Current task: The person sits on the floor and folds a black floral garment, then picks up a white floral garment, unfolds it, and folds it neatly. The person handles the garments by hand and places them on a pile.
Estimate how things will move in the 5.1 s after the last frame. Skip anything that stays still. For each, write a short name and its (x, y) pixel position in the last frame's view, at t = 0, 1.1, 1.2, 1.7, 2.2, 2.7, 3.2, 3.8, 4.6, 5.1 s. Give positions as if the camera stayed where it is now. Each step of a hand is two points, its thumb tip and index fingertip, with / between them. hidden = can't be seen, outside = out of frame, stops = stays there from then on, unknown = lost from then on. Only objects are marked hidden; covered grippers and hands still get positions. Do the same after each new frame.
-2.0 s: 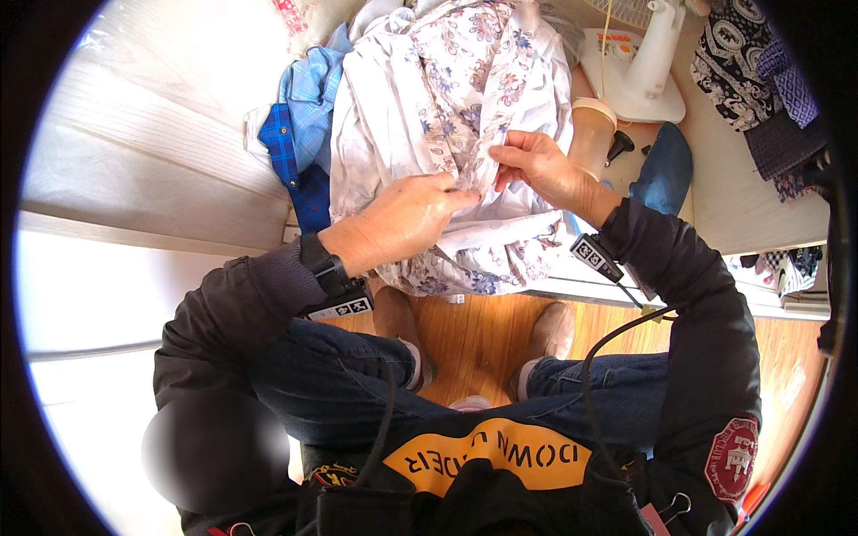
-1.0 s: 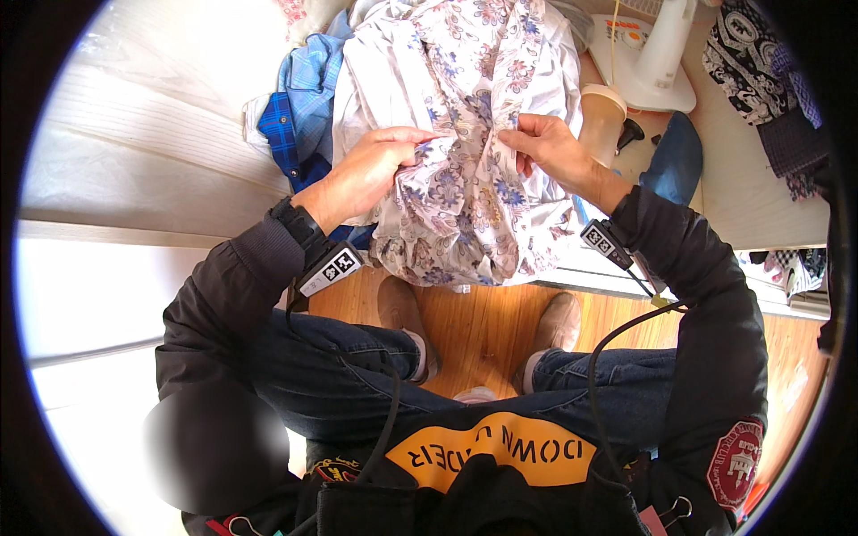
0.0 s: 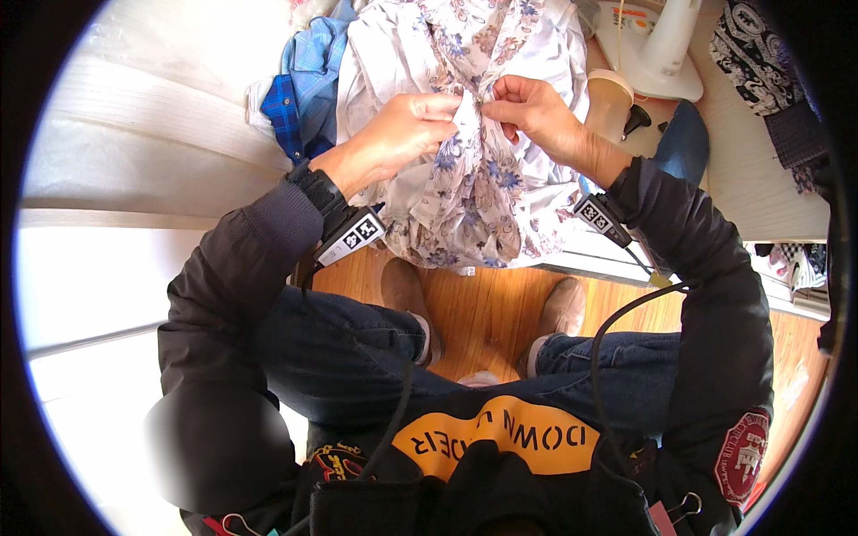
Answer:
white floral garment: (469, 121) (474, 144) (471, 143) (472, 145) (475, 135) (460, 130) (454, 127) (459, 128) (470, 125) (477, 125)
left hand: (459, 125)/(472, 109) (466, 70)/(469, 71) (464, 65)/(463, 67) (457, 32)/(459, 32) (460, 33)/(457, 28) (436, 37)/(430, 14) (389, 29)/(389, 14) (390, 33)/(391, 17) (452, 114)/(443, 120) (466, 120)/(464, 129)
right hand: (483, 110)/(492, 112) (494, 56)/(499, 64) (486, 48)/(491, 57) (479, 7)/(475, 12) (477, 2)/(474, 21) (444, 25)/(441, 39) (455, 110)/(468, 89) (478, 141)/(481, 130) (560, 14)/(549, 12) (514, 114)/(503, 116)

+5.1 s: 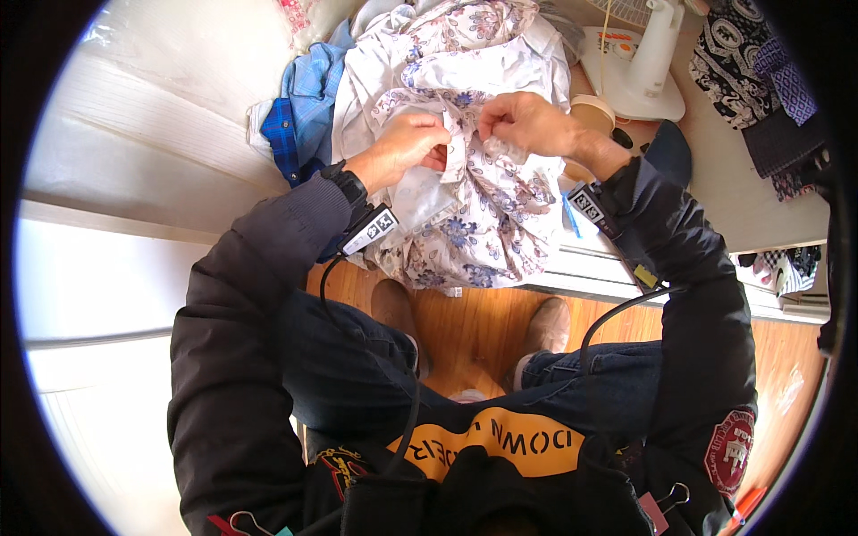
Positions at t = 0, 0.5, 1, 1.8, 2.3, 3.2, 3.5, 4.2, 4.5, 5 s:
white floral garment: (461, 142) (456, 130) (450, 124) (457, 147) stops
left hand: (452, 138)/(450, 147) (471, 163)/(470, 164) (461, 179)/(486, 160) (448, 147)/(454, 142) (458, 144)/(441, 146) (473, 149)/(473, 156) (471, 153)/(475, 159) (475, 152)/(476, 157) (475, 155)/(474, 163) (476, 157)/(471, 163)
right hand: (495, 131)/(485, 134) (492, 184)/(494, 175) (538, 223)/(542, 209) (491, 161)/(485, 166) (481, 165)/(479, 168) (484, 158)/(479, 154) (485, 158)/(483, 156) (490, 151)/(484, 149) (482, 154)/(481, 152) (484, 146)/(483, 147)

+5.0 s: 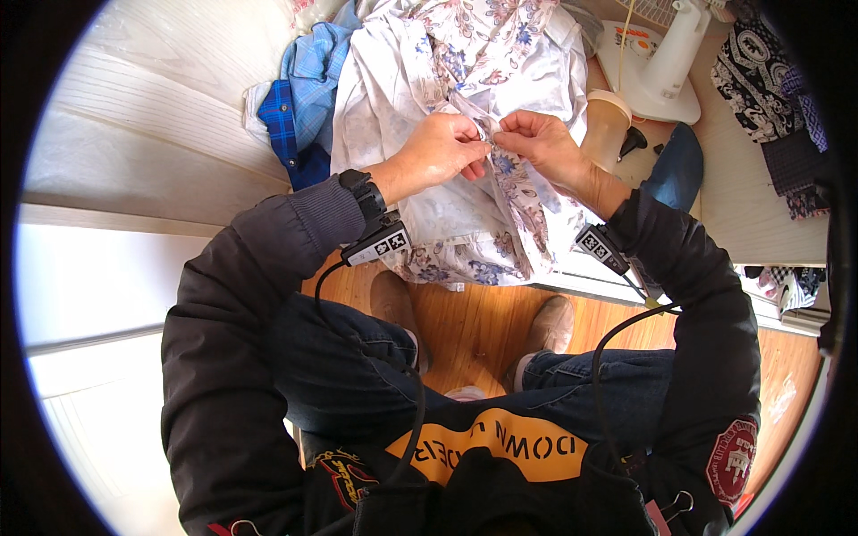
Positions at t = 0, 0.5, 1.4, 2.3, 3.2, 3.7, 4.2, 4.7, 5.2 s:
left hand: (488, 150)/(482, 156) (486, 146)/(480, 152) (484, 129)/(486, 140) (479, 124)/(481, 138) (484, 140)/(477, 143) (480, 144)/(475, 144) (484, 148)/(481, 154) (486, 153)/(488, 162) (484, 142)/(483, 151)
right hand: (496, 139)/(495, 138) (495, 137)/(492, 140) (488, 140)/(486, 127) (490, 137)/(486, 127) (495, 136)/(489, 127) (499, 140)/(494, 134) (499, 144)/(498, 145) (502, 155)/(495, 152) (498, 146)/(497, 143)

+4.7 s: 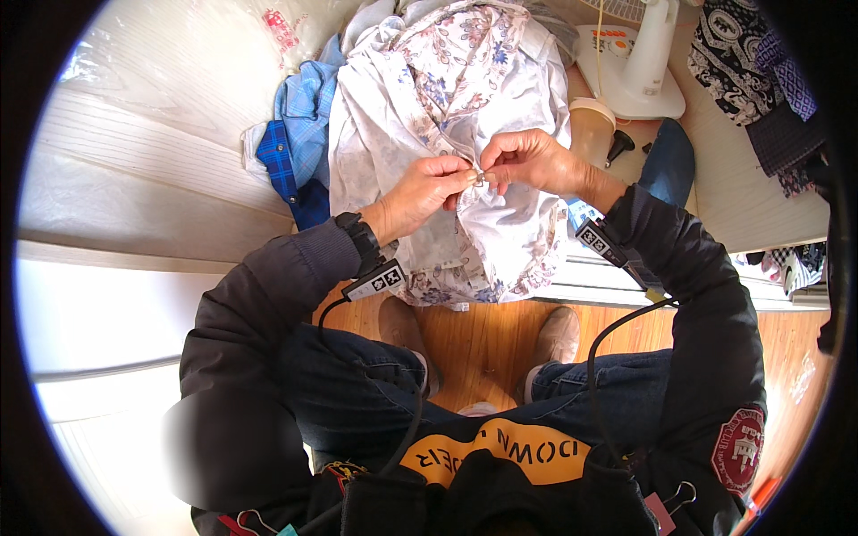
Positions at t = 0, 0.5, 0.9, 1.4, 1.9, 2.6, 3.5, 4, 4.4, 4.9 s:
left hand: (473, 176)/(476, 184) (470, 165)/(471, 174) (471, 171)/(472, 178) (495, 218)/(482, 225) (492, 250)/(485, 257) (430, 124)/(439, 113) (430, 116)/(431, 110) (423, 108)/(433, 104) (412, 121)/(421, 122) (406, 142)/(432, 137)
right hand: (488, 177)/(482, 175) (484, 168)/(483, 165) (480, 180)/(486, 173) (496, 130)/(501, 142) (498, 102)/(506, 109) (485, 113)/(495, 122) (500, 114)/(480, 102) (497, 100)/(491, 97) (507, 124)/(486, 122) (503, 131)/(486, 130)

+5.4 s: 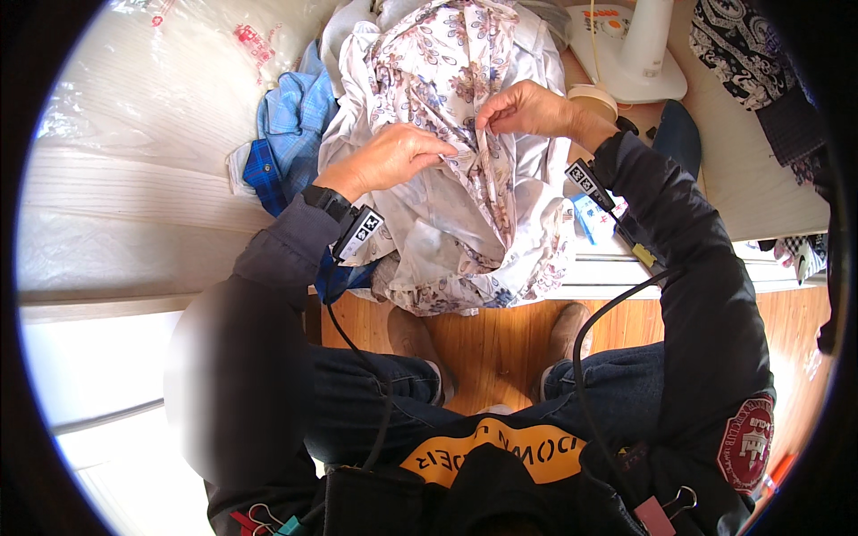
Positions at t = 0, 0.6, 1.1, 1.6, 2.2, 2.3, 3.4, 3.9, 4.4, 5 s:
left hand: (438, 161)/(451, 154) (458, 152)/(465, 143) (448, 152)/(459, 145) (461, 142)/(468, 137) (464, 152)/(467, 145) (464, 152)/(467, 144) (469, 149)/(470, 141) (466, 154)/(468, 146) (464, 156)/(466, 146) (466, 157)/(460, 135)
right hand: (493, 132)/(477, 128) (477, 124)/(470, 122) (482, 120)/(477, 118) (471, 127)/(467, 121) (484, 137)/(476, 134) (484, 137)/(477, 135) (481, 142)/(479, 141) (475, 143)/(474, 141) stops

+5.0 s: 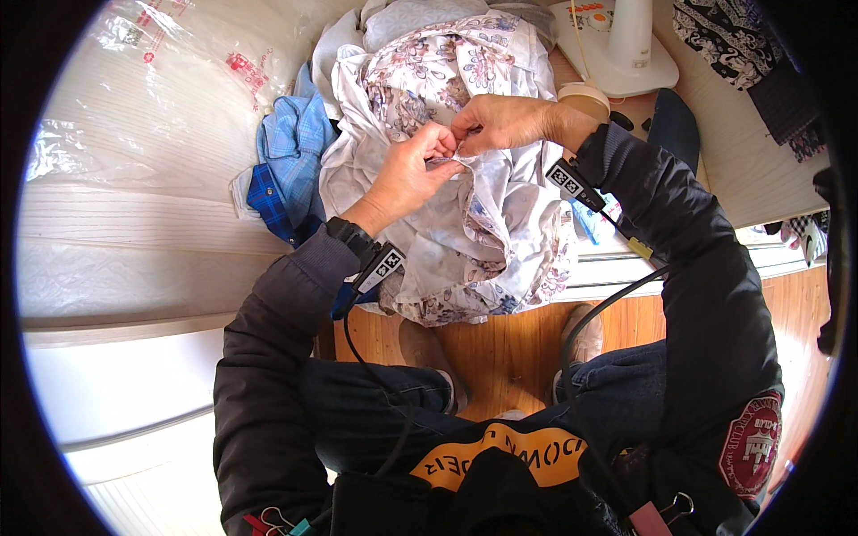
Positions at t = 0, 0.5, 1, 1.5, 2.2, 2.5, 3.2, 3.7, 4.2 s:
left hand: (461, 167)/(454, 146) (457, 164)/(454, 146) (447, 150)/(446, 136) (440, 142)/(441, 129) (477, 217)/(477, 213) (469, 222)/(471, 221) (464, 191)/(474, 183) (465, 189)/(466, 183) (454, 182)/(459, 178)
right hand: (464, 158)/(462, 154) (475, 162)/(458, 153) (461, 156)/(460, 146) (450, 141)/(458, 136) (501, 220)/(523, 209) (504, 230)/(511, 221) (487, 210)/(490, 192) (480, 208)/(491, 176) (488, 190)/(487, 171)

